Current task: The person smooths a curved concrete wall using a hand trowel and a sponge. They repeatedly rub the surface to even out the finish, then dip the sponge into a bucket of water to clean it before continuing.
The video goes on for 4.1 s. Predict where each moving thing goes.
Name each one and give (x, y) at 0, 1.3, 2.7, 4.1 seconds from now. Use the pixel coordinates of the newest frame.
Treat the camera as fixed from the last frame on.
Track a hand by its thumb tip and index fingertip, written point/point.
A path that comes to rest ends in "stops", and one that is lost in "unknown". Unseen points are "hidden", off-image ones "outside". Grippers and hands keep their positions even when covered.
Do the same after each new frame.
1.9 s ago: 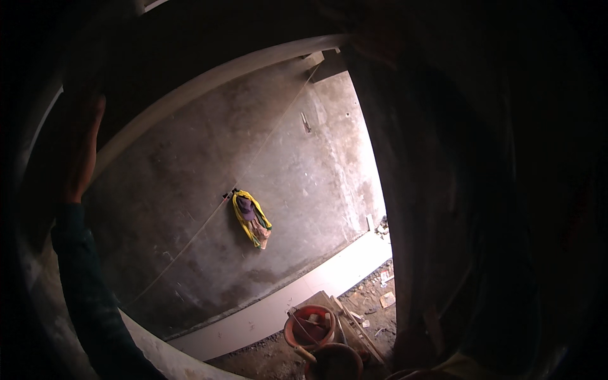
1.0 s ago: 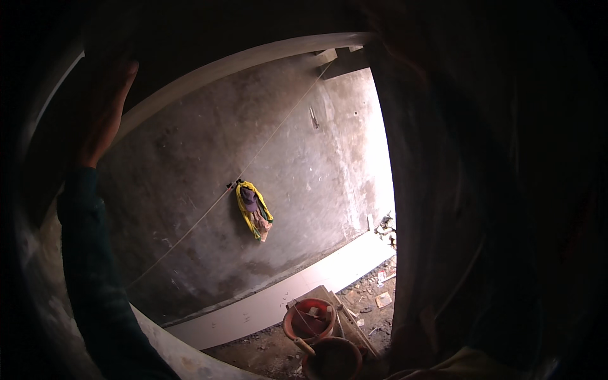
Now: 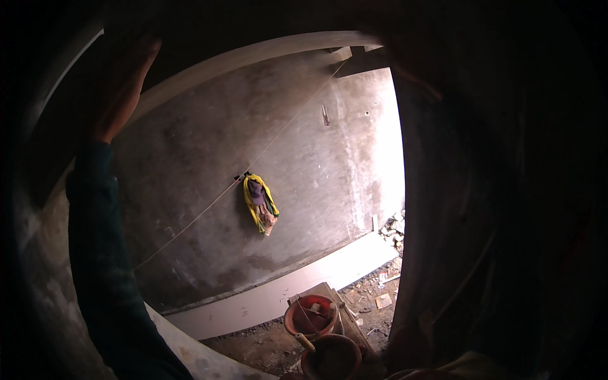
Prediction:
flat rectangular hand trowel: hidden (362, 52) (363, 46) (292, 61)
left hand: (150, 54)/(149, 27) (148, 56)/(149, 29) (152, 49)/(149, 27) (143, 36)/(140, 21)
right hand: (350, 25)/(334, 2) (323, 48)/(303, 28) (363, 44)/(380, 32) (295, 42)/(288, 34)

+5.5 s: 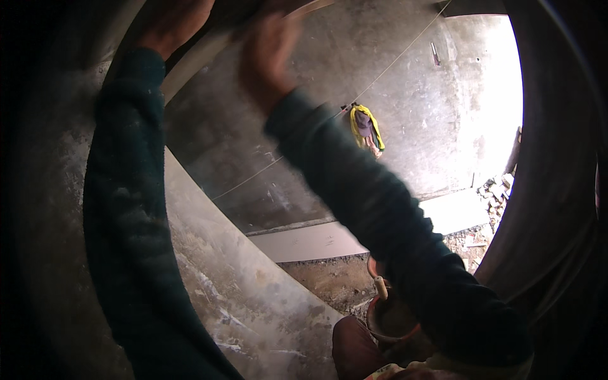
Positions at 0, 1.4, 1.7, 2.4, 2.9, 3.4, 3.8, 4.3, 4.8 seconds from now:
flat rectangular hand trowel: (285, 13) (260, 69) outside outside outside (483, 7) (504, 4) outside outside
right hand: (275, 8)/(265, 4) (269, 49)/(269, 41) outside outside outside (489, 4)/outside (490, 5)/outside outside outside

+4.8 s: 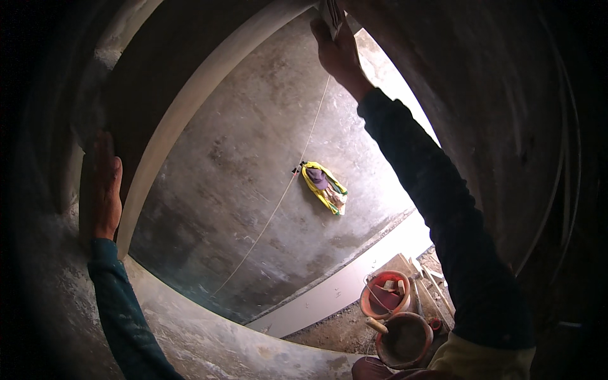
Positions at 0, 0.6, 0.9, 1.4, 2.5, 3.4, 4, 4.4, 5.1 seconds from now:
flat rectangular hand trowel: (330, 14) (286, 26) (323, 1) (307, 23) (243, 74) (121, 251) (128, 261) (125, 256) (155, 185)
right hand: (308, 26)/outside (272, 56)/(283, 18) (284, 22)/(304, 1) (260, 33)/(281, 15) (215, 56)/(206, 65) (111, 265)/(111, 255) (131, 241)/(122, 254) (128, 242)/(118, 251) (152, 178)/(140, 195)

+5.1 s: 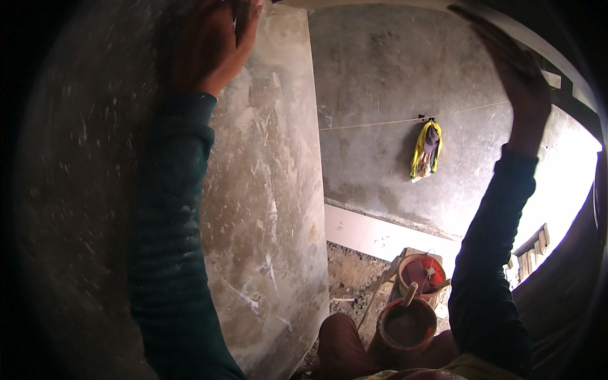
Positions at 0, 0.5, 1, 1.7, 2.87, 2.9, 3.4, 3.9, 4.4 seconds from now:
flat rectangular hand trowel: (494, 33) (309, 4) (570, 77) hidden (325, 12) (329, 11) hidden (368, 16) hidden
left hand: (247, 2)/(235, 2) (259, 3)/outside (257, 6)/outside (256, 1)/(243, 6) (267, 12)/(245, 3) (266, 9)/outside (261, 8)/(240, 11) (257, 12)/(237, 11) (252, 16)/(235, 8)
right hand: (499, 29)/(457, 8) outside (566, 68)/(542, 43) unknown

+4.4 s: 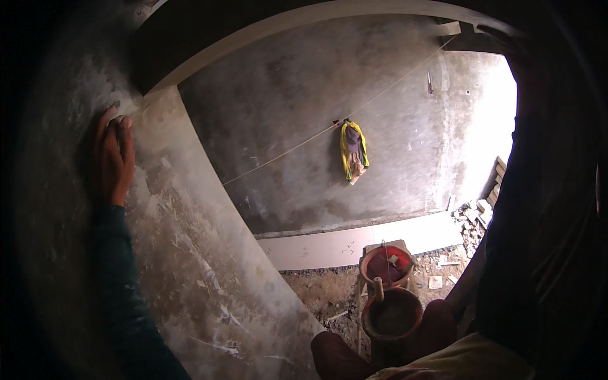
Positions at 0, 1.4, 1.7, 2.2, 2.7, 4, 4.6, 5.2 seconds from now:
flat rectangular hand trowel: (503, 40) (233, 45) (400, 43) (371, 17) (466, 17) (458, 30) (184, 89) (181, 81)
left hand: (127, 122)/(117, 114) (129, 122)/(119, 116) (127, 125)/(116, 121) (124, 127)/(115, 122) (124, 125)/(115, 121) (132, 119)/(119, 120) (112, 118)/(107, 107) (110, 113)/(106, 102)
right hand: (474, 21)/(471, 14) (248, 65)/(248, 47) (382, 38)/(375, 33) (389, 13)/(376, 6) (465, 13)/(446, 5) (406, 6)/outside (190, 63)/(170, 84) (193, 50)/(177, 55)

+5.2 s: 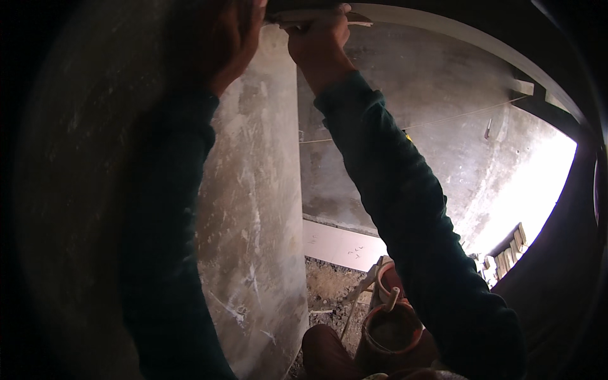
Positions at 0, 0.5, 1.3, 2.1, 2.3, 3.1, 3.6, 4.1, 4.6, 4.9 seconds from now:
flat rectangular hand trowel: (315, 19) (555, 93) (312, 14) (526, 60) (350, 18) (340, 26) (332, 31) (486, 42) (571, 129) (586, 127)
left hand: outside (257, 10)/outside outside (260, 4)/outside (255, 6)/outside (256, 6)/outside (257, 8)/outside (257, 10)/outside (243, 20)/outside (235, 19)/(224, 4)
right hand: outside (534, 81)/(536, 73) (306, 24)/outside (524, 78)/(514, 50) (332, 21)/outside (565, 119)/(565, 103) (327, 14)/(317, 9) (486, 43)/(486, 29) (512, 69)/(515, 58) (527, 63)/(526, 53)

